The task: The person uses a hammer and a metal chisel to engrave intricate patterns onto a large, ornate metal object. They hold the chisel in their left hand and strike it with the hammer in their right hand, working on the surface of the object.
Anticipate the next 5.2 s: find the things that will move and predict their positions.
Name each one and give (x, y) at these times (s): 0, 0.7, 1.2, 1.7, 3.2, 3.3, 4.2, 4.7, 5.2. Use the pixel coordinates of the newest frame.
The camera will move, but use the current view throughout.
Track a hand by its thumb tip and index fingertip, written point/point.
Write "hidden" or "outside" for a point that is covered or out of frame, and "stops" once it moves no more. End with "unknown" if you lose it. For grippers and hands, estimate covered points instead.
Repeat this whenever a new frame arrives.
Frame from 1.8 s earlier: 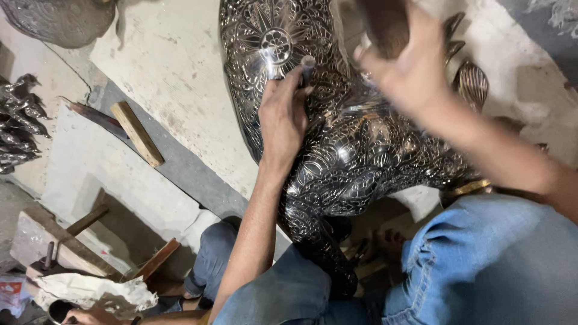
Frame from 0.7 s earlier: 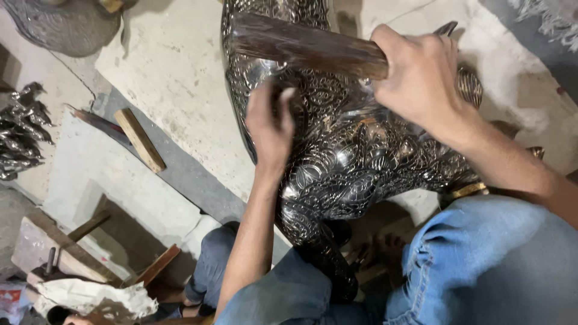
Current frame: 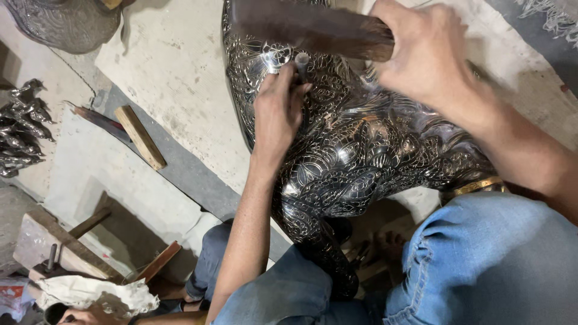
dark wooden mallet stick: (314, 27) (306, 47) (337, 26) (323, 27) (337, 21) (364, 21) (361, 17) (309, 25) (339, 33)
small metal chisel: (300, 68) (297, 74) (305, 69) (307, 69) (291, 77) (291, 76) (297, 75) (300, 78) (302, 81)
left hand: (304, 76)/(301, 59) (296, 82)/(306, 63) (297, 82)/(307, 55) (292, 88)/(304, 59) (291, 88)/(293, 63) (292, 89)/(293, 64) (290, 94)/(299, 67) stops
right hand: (357, 43)/(360, 31) (369, 59)/(358, 35) (370, 59)/(361, 41) (388, 55)/(372, 40) (357, 46)/(343, 27) (354, 47)/(346, 30) (377, 53)/(373, 37) (380, 43)/(374, 15) (370, 59)/(356, 44)

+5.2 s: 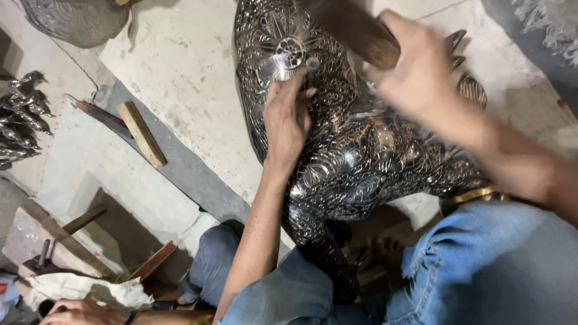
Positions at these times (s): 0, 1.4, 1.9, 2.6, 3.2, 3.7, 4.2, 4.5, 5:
dark wooden mallet stick: (350, 25) (364, 26) (357, 23) (361, 24) (347, 33) (356, 59) (311, 74) (308, 83) (306, 79)
small metal chisel: (310, 73) (324, 71) (325, 73) (327, 71) (329, 72) (308, 93) (308, 105) stops
left hand: (299, 86)/(310, 58) (324, 88)/(318, 79) (322, 85)/(324, 77) (323, 85)/(328, 69) (314, 85)/(328, 69) (323, 100)/(312, 80) (321, 96)/(318, 85) stops
right hand: (380, 52)/(367, 37) (392, 59)/(400, 42) (394, 47)/(389, 39) (395, 46)/(386, 43) (404, 58)/(395, 53) (382, 84)/(389, 73) (380, 73)/(374, 62) (380, 73)/(368, 60) (375, 80)/(367, 58)

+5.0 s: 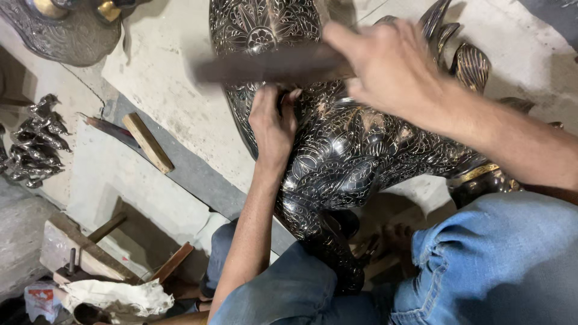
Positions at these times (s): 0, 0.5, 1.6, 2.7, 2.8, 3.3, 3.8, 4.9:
dark wooden mallet stick: (271, 66) (274, 74) (260, 67) (248, 52) (251, 58) (257, 52) (266, 50) (275, 67)
left hand: (294, 83)/(290, 69) (285, 86)/(280, 72) (279, 86)/(276, 61) (283, 84)/(277, 67) (284, 81)/(282, 72) (282, 79)/(285, 60) (287, 85)/(279, 65) (285, 83)/(285, 68)
right hand: (346, 57)/(331, 34) (350, 54)/(335, 42) (328, 52)/(313, 27) (317, 33)/(313, 32) (316, 34)/(314, 37) (328, 29)/(321, 29) (313, 34)/(320, 30) (342, 38)/(331, 31)

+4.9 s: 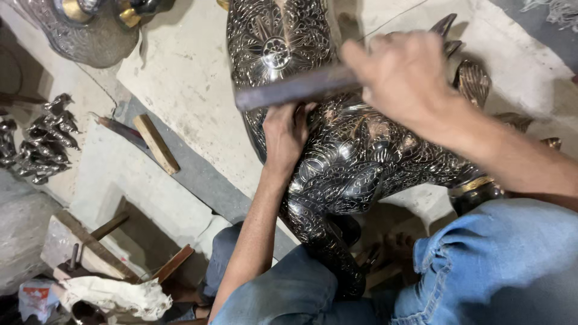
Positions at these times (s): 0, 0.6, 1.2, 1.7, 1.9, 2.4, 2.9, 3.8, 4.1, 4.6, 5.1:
dark wooden mallet stick: (300, 88) (304, 75) (305, 69) (337, 40) (313, 67) (325, 58) (333, 58) (324, 81) (332, 65) (333, 85) (321, 89)
small metal chisel: hidden (304, 97) (309, 98) (311, 100) (313, 99) (316, 100) (320, 103) (323, 108) (324, 105) (318, 111) (319, 113)
left hand: (306, 102)/(308, 89) (310, 105)/(311, 88) (307, 104)/(314, 85) (307, 107)/(315, 86) (311, 106)/(317, 88) (307, 112)/(317, 94) (308, 119)/(320, 100) (311, 121)/(322, 97) (312, 121)/(323, 98) (323, 120)/(317, 103) (324, 119)/(322, 108)
right hand: (363, 65)/(354, 59) (350, 68)/(343, 55) (361, 66)/(358, 63) (372, 59)/(364, 57) (383, 68)/(374, 71) (379, 67)/(368, 60) (381, 77)/(376, 76) (389, 82)/(382, 83) (372, 79)/(382, 82) (385, 83)/(384, 84) (368, 90)/(370, 86)

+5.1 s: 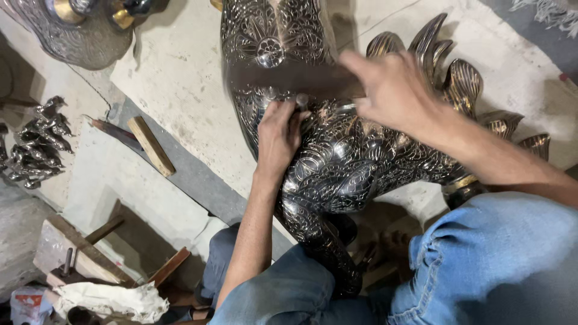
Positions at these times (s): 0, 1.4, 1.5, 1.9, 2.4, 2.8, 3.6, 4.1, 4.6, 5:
dark wooden mallet stick: (298, 78) (300, 82) (310, 74) (330, 45) (337, 45) (308, 77) (316, 89) (316, 93) (318, 94) (368, 50)
small metal chisel: (300, 104) (304, 106) (305, 104) (303, 107) (306, 106) (306, 107) (307, 109) (310, 112) (312, 113) (315, 110)
left hand: (305, 110)/(303, 99) (297, 115)/(304, 100) (299, 114)/(305, 104) (308, 115)/(304, 108) (305, 114)/(306, 102) (302, 117)/(307, 99) (307, 120)/(309, 105) (309, 118)/(312, 105) stops
right hand: (344, 78)/(346, 74) (365, 82)/(362, 82) (362, 83)/(359, 77) (349, 93)/(356, 76) (357, 80)/(361, 77) (369, 84)/(363, 84) (372, 84)/(361, 76) (373, 92)/(368, 80) (375, 89)/(367, 77) (371, 91)/(373, 75)

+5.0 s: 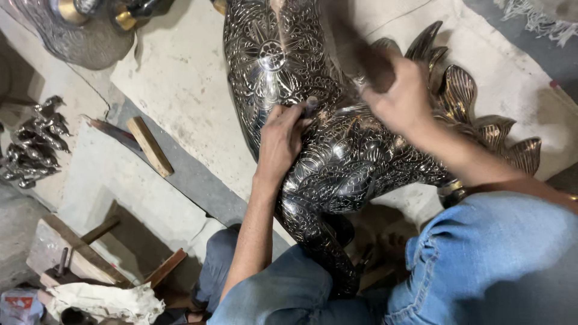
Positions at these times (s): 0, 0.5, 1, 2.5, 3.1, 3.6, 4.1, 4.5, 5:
dark wooden mallet stick: (359, 50) (342, 45) (349, 54) (314, 85) (330, 63) (312, 100) (358, 63) (326, 68) (336, 83)
small metal chisel: (309, 107) (310, 108) (311, 108) (307, 111) (306, 111) (303, 119) (270, 108) (267, 116) (275, 115)
left hand: (306, 118)/(308, 106) (309, 119)/(309, 106) (310, 122)/(310, 109) (308, 122)/(304, 113) (307, 123)/(304, 114) (305, 125)/(300, 116) (285, 117)/(278, 108) (269, 130)/(264, 114) (272, 127)/(274, 115)
right hand: (362, 89)/(364, 74) (373, 88)/(373, 86) (372, 96)/(368, 77) (365, 98)/(355, 87) (366, 89)/(362, 79) (375, 92)/(366, 89) (346, 121)/(355, 103) (321, 128)/(332, 113) (324, 112)/(337, 96)

